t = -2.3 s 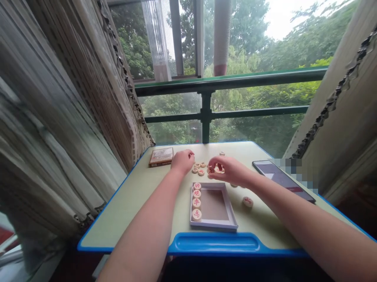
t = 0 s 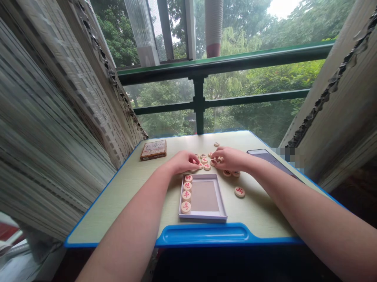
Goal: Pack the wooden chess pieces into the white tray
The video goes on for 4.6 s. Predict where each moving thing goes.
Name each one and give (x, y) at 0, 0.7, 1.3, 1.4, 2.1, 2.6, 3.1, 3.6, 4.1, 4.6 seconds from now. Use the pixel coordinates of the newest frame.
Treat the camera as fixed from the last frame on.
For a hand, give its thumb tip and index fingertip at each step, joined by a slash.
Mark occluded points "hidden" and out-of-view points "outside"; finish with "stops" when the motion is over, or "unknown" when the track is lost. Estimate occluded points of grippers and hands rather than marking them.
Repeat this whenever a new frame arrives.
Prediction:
round wooden chess piece with red character: (213, 163) (213, 164) (212, 165) (213, 165) (213, 165) (213, 164) (205, 159) (201, 178) (218, 166) (215, 168)
left hand: (202, 168)/(199, 165) (198, 158)/(197, 161) (198, 157)/(196, 161) (198, 157)/(196, 161) (198, 157)/(196, 162) (198, 157)/(196, 162) (198, 157)/(195, 162) (197, 157)/(195, 161) (196, 159)/(196, 161) (188, 162)/(195, 161)
right hand: (216, 165)/(211, 161) (219, 162)/(211, 161) (214, 164)/(213, 159) (213, 165)/(215, 163) (212, 166)/(212, 162) (213, 165)/(213, 164) (206, 161)/(206, 159) (201, 180)/(202, 177) (219, 168)/(221, 165) (220, 161)/(219, 161)

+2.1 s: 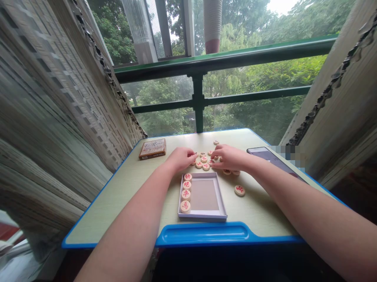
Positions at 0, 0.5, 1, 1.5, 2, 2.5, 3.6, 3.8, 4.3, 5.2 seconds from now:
round wooden chess piece with red character: (212, 164) (212, 163) (203, 157) (197, 177) (216, 165) (210, 167) stops
round wooden chess piece with red character: hidden hidden hidden hidden hidden (215, 156) (215, 156) (215, 156) (213, 156) (199, 182)
left hand: (197, 156)/(195, 161) (197, 156)/(195, 160) (197, 156)/(194, 161) (196, 155)/(194, 160) (195, 158)/(195, 159) (187, 161)/(194, 160) (192, 163)/(197, 160) (188, 158)/(194, 156) (190, 157)/(195, 158) (189, 156)/(194, 149)
right hand: (211, 165)/(212, 161) (213, 164)/(213, 162) (205, 160)/(205, 157) (200, 178)/(202, 176) (218, 166)/(220, 163) (219, 159)/(219, 159) (240, 152)/(230, 149) (235, 150)/(223, 149) (212, 156)/(208, 155) (205, 185)/(200, 186)

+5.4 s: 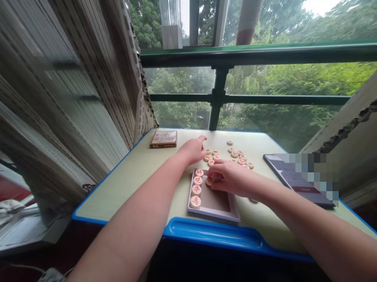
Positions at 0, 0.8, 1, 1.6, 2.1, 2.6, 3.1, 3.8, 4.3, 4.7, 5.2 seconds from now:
round wooden chess piece with red character: hidden (199, 167) (199, 170) (199, 180) stops
round wooden chess piece with red character: hidden hidden hidden (207, 158) (207, 157) (214, 150) (215, 151) (218, 152) stops
left hand: (203, 151)/(207, 139) (203, 162)/(202, 166) (202, 164)/(202, 167) (201, 176)/(201, 172) (209, 156)/(207, 156) (215, 149)/(217, 152) (215, 148)/(218, 150) (216, 149)/(216, 151) (217, 149)/(216, 151) (216, 151)/(215, 153) (219, 154)/(217, 155)
right hand: (215, 185)/(209, 179) (215, 176)/(210, 176) (222, 162)/(219, 164) (221, 158)/(219, 158) (221, 157)/(221, 157) (218, 155)/(219, 152) (219, 155)/(218, 152) (217, 156)/(222, 152) (218, 156)/(219, 152) (222, 155)/(217, 148) (226, 153)/(217, 148)

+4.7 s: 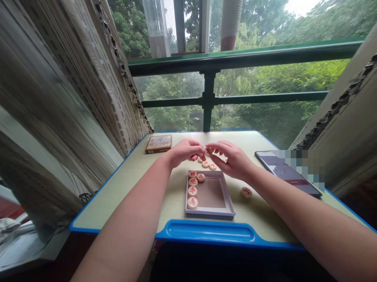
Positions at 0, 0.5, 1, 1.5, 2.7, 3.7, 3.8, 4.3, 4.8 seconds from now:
round wooden chess piece with red character: (208, 153) (210, 152) (210, 151) (209, 151) (206, 165) (200, 175) stops
left hand: (206, 152)/(205, 154) (209, 155)/(207, 156) (210, 155)/(208, 157) (210, 157)/(209, 159) (199, 145)/(200, 150) (201, 156)/(204, 159) stops
right hand: (212, 155)/(206, 149) (215, 153)/(207, 149) (213, 155)/(207, 149) (214, 156)/(205, 148) (207, 169)/(208, 164) (204, 177)/(201, 172) (203, 177)/(201, 173) (205, 178)/(200, 173) (207, 176)/(200, 169)

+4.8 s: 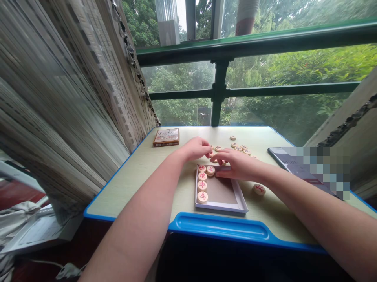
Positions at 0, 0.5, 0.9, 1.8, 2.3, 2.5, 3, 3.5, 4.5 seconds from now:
round wooden chess piece with red character: (259, 189) (259, 189) (259, 189) (259, 189) (260, 189) (251, 177) (251, 174) stops
round wooden chess piece with red character: (216, 160) (216, 160) (216, 160) (216, 160) (216, 160) (216, 160) (212, 160) (214, 159) (223, 140)
left hand: (211, 151)/(212, 155) (206, 147)/(206, 150) (209, 153)/(208, 154) (196, 150)/(204, 139) (218, 158)/(218, 155) (214, 159)/(215, 159) (207, 157)/(215, 156) (214, 160)/(212, 155) (224, 147)/(222, 139)
right hand: (218, 171)/(211, 164) (243, 150)/(234, 149) (252, 153)/(240, 149) (259, 155)/(251, 154) (266, 192)/(266, 187) (257, 179)/(259, 180) (231, 157)/(231, 158) (233, 149)/(234, 152) (225, 142)/(222, 140)

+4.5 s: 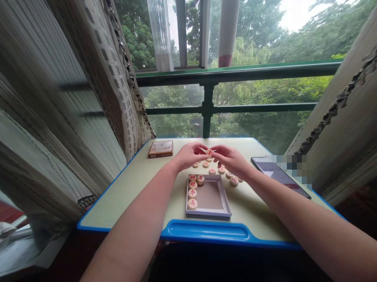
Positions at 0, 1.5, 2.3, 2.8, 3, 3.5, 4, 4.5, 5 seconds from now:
round wooden chess piece with red character: (209, 152) (210, 193) (206, 192) (207, 195) (206, 195) (206, 193) (202, 190) (199, 189) (199, 188)
left hand: (210, 158)/(209, 151) (206, 155)/(206, 153) (208, 154)/(207, 155) (207, 155)/(207, 156) (207, 155)/(207, 156) (208, 156)/(207, 157) (207, 158)/(206, 159) (207, 159)/(205, 162) (207, 159)/(204, 162)
right hand: (211, 153)/(208, 152) (214, 194)/(211, 190) (210, 194)/(212, 190) (212, 196)/(208, 188) (209, 196)/(210, 192) (209, 192)/(209, 190) (206, 190)/(209, 189) (204, 190)/(205, 187) (205, 190)/(203, 188)

